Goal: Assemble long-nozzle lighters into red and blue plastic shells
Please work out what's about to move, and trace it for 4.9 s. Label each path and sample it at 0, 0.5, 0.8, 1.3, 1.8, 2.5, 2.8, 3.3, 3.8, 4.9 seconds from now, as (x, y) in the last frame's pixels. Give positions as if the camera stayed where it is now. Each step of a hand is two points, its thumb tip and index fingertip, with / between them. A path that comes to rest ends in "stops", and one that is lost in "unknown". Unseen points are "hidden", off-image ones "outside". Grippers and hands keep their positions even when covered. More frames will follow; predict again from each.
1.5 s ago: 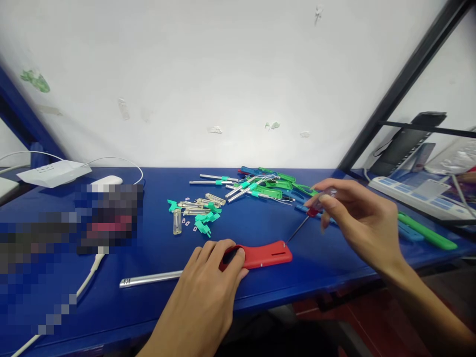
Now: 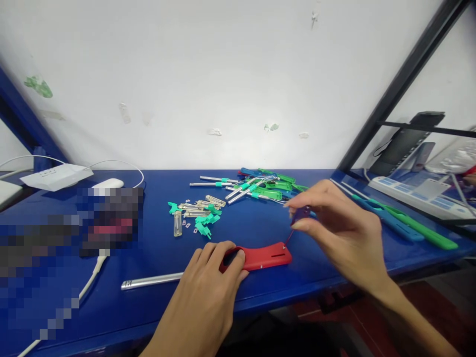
right hand: (292, 218)/(290, 213) (304, 206)/(292, 210) (306, 212)/(293, 207) (301, 215)/(288, 207) (295, 210)/(295, 201) (299, 217)/(298, 210) (307, 212)/(299, 206) (299, 214)/(299, 203) (306, 212)/(293, 201) (297, 209)/(298, 200)

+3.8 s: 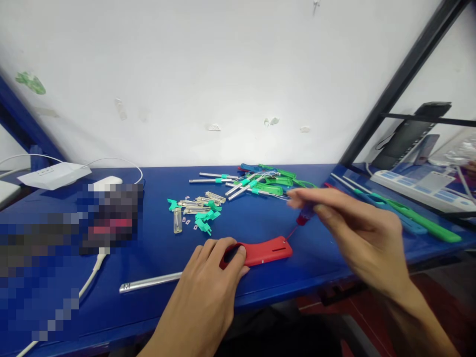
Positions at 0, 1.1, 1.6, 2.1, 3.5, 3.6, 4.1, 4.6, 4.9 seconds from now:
red long-nozzle lighter: (245, 255) (249, 258) (250, 259) (245, 265) (215, 277) (211, 274) (232, 243) (247, 217) (250, 209)
small screwdriver with clear and red handle: (300, 221) (297, 220) (319, 204) (263, 216) stops
left hand: (239, 262)/(247, 255) (238, 262)/(248, 255) (241, 264)/(249, 252) (228, 264)/(238, 239) (187, 278)/(227, 259) (187, 274)/(225, 256) (196, 264)/(225, 237) (201, 259)/(221, 240) (201, 260)/(220, 248)
right hand: (308, 207)/(294, 196) (298, 204)/(299, 195) (335, 206)/(346, 206) (260, 277)/(250, 255) (268, 284)/(240, 270) (265, 280)/(237, 267) (260, 264)/(245, 242) (263, 236)/(254, 221) (266, 228)/(258, 216)

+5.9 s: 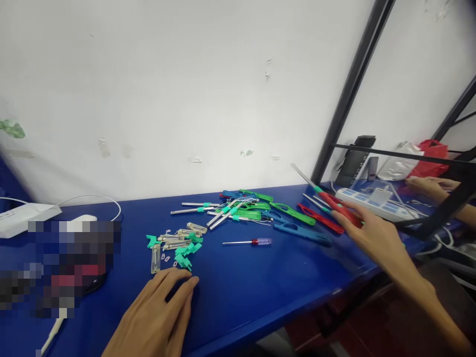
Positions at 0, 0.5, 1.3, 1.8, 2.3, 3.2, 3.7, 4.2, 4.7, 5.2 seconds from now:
red long-nozzle lighter: (332, 202) (344, 221) (332, 226) (310, 234) stops
red plastic shell half: (321, 219) (321, 219) (300, 216) (241, 319) (239, 264) (237, 270) (233, 272) stops
left hand: (189, 297)/(200, 277) (186, 301)/(200, 281) (187, 297)/(199, 281) (183, 296)/(201, 280) (185, 294)/(202, 281) (171, 291)/(177, 284) (177, 295)/(188, 287) (176, 293)/(187, 286) (166, 288)/(174, 273) (151, 281)/(157, 269)
right hand: (333, 212)/(336, 205) (338, 220)/(341, 210) (313, 222)/(314, 226) (253, 313)/(246, 292) (260, 277)/(239, 272) (252, 271)/(236, 260) (198, 248)/(195, 247) (205, 236)/(200, 232) (205, 237)/(194, 237) (200, 247)/(187, 243)

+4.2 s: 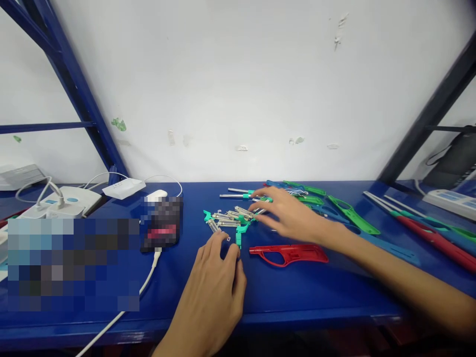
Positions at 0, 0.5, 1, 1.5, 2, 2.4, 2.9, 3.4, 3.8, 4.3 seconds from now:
clear lighter fuel tank: (214, 228) (212, 230) (208, 228) (205, 243) (212, 256) (214, 250) (212, 252) (210, 254) (235, 281) (231, 277)
left hand: (235, 260)/(242, 258) (226, 254)/(229, 244) (211, 246)/(214, 239) (188, 262)/(201, 251) (216, 250)/(220, 257) (214, 250)/(222, 249) (213, 249)/(221, 248) (217, 245)/(212, 273) (238, 280)/(228, 308) (244, 268)/(234, 297)
right hand: (257, 217)/(250, 214) (257, 218)/(245, 217) (254, 227)/(240, 221) (252, 231)/(238, 225) (248, 237)/(237, 232) (230, 247)/(234, 248) (228, 234)/(230, 239) (230, 228)/(232, 233) (258, 228)/(267, 248) (251, 239)/(258, 267)

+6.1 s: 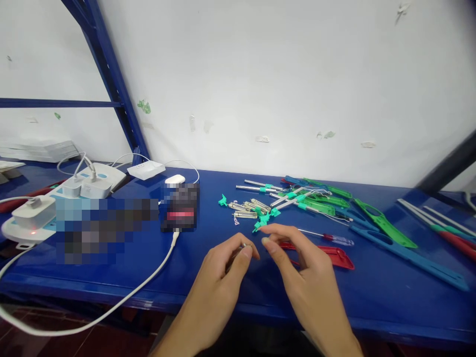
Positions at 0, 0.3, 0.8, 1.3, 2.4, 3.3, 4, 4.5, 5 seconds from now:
clear lighter fuel tank: (238, 252) (238, 251) (235, 247) (241, 249) (258, 265) (256, 268) (254, 281) (248, 255) (251, 261)
tiny pale plastic ring clip: hidden (254, 252) (248, 244) (259, 249) (264, 256) (264, 257) (264, 261) (250, 247) (250, 242)
left hand: (254, 242)/(256, 265) (253, 240)/(253, 265) (245, 236)/(245, 265) (244, 237)/(255, 264) (261, 248)/(261, 289) (262, 250)/(258, 294) (256, 246)/(258, 300) (250, 240)/(260, 276) (265, 248)/(264, 261)
right hand: (267, 239)/(258, 231) (257, 247)/(260, 254) (256, 252)/(248, 248) (268, 247)/(263, 253) (271, 252)/(268, 265) (277, 254)/(266, 265) (279, 251)/(265, 265) (284, 251)/(272, 251) (362, 224)/(356, 227)

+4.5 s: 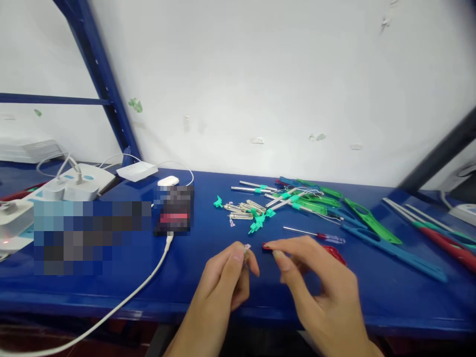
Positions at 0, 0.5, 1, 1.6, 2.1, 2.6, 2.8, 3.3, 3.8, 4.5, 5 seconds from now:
red plastic shell half: (329, 252) (329, 252) (329, 252) (307, 251) (298, 252) stops
clear lighter fuel tank: (245, 255) (251, 260) (314, 278) (338, 247) (345, 247) stops
tiny pale plastic ring clip: (247, 247) (249, 241) (289, 265) (319, 241) (326, 239) stops
metal nozzle tube with green collar: (281, 199) (281, 199) (281, 199) (281, 199) (281, 199) (281, 199) (281, 199) (281, 199) (284, 195) (294, 189) (325, 180)
left hand: (248, 240)/(258, 275) (262, 247)/(261, 261) (318, 277)/(308, 274) (285, 255)/(295, 256) (278, 256)/(286, 262) (279, 259)/(283, 261) (280, 265)/(281, 251) (268, 268)/(276, 241) (267, 268)/(277, 241) stops
right hand: (282, 250)/(270, 250) (355, 222)/(348, 224) (313, 297)/(299, 263) (341, 255)/(326, 246) (352, 243)/(339, 236) (330, 216)/(325, 213) (319, 205)/(312, 204) (279, 183)/(275, 177) (314, 193)/(310, 185) (313, 197)/(313, 192) (358, 175)/(357, 186)

